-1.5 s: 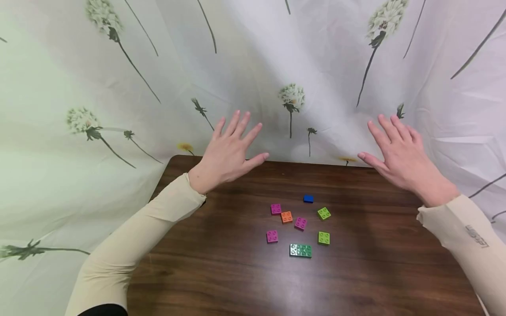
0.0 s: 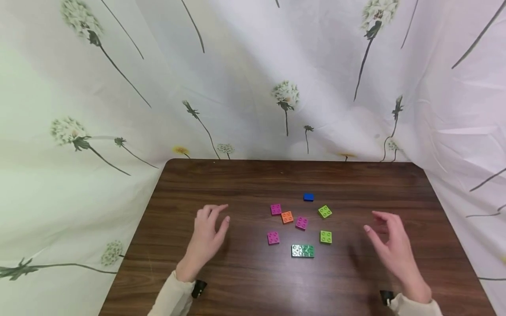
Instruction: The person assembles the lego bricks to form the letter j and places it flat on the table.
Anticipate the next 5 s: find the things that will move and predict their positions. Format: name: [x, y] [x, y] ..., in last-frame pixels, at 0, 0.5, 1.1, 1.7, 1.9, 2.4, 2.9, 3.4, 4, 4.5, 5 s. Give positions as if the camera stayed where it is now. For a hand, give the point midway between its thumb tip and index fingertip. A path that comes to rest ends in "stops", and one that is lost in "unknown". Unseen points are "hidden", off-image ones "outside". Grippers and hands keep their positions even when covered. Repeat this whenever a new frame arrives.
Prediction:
left hand: [218, 213] [263, 246] [284, 253] [284, 250] [284, 249] [281, 245] [281, 245] [275, 240] [265, 234] stops
right hand: [359, 221] [315, 244] [298, 249] [293, 250] [293, 249] [291, 245] stops

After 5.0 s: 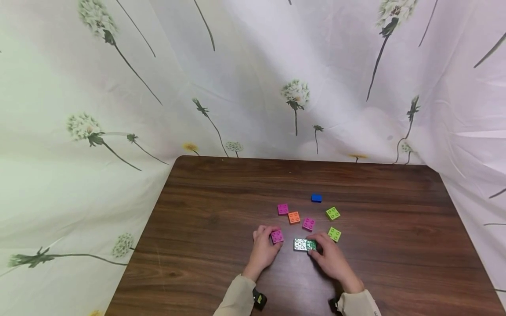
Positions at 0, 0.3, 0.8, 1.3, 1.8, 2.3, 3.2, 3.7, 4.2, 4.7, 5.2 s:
magenta 2x2 brick: [277, 236] [276, 236] [275, 236] [280, 238] [289, 244] [291, 243] stops
left hand: [270, 236] [270, 236] [270, 236] [275, 238] [284, 245] [286, 243] stops
right hand: [298, 244] [298, 245] [297, 245] [297, 244] [297, 245] [297, 245] [297, 245] [297, 245] [297, 245] [300, 245] [322, 232]

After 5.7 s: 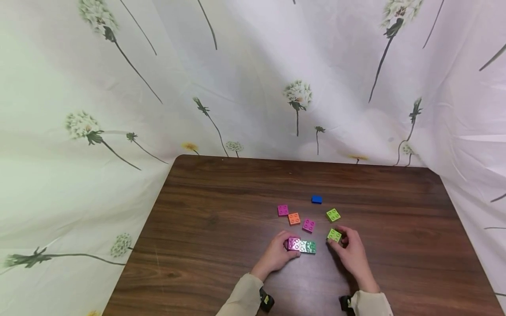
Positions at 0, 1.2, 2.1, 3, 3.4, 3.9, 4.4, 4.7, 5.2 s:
lime green 2x2 brick: [334, 235] [336, 237] [320, 240] [316, 246] stops
right hand: [323, 234] [323, 235] [307, 239] [301, 246] stops

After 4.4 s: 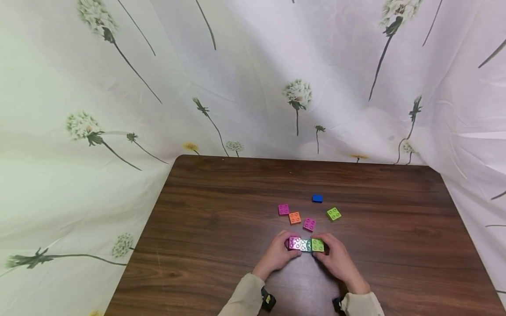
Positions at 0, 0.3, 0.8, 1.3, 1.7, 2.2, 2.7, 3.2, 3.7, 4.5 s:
lime green 2x2 brick: [334, 213] [334, 213] [334, 213] [334, 213] [334, 213] [334, 213] [333, 215] [333, 220] [335, 221] [341, 222]
right hand: [303, 246] [302, 245] [301, 246] [312, 237] [325, 226] [323, 215] [322, 215] [321, 219] [323, 220] [329, 221]

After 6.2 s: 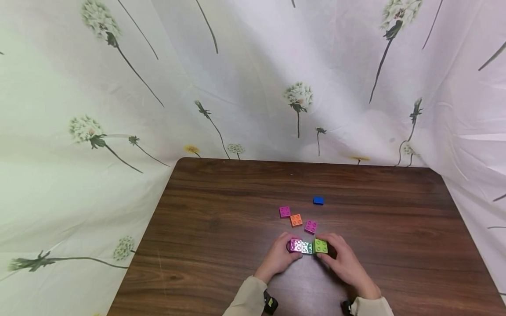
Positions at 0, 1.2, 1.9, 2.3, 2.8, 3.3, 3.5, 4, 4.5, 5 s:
right hand: [306, 245] [306, 246] [305, 247] [306, 247] [305, 248] [305, 249] [309, 248] [316, 231] [307, 224] [303, 226]

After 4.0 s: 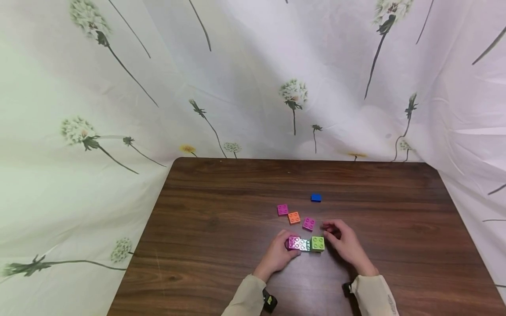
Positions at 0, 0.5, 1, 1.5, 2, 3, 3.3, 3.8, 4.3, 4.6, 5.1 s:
magenta 2x2 brick: [308, 224] [308, 224] [309, 223] [313, 221] [314, 221] [316, 222] [316, 222] [320, 220] [323, 221] [329, 221] [331, 220]
right hand: [314, 228] [305, 222] [300, 223] [305, 221] [303, 222] [306, 223] [307, 222] [310, 221] [313, 223] [317, 221] [320, 219]

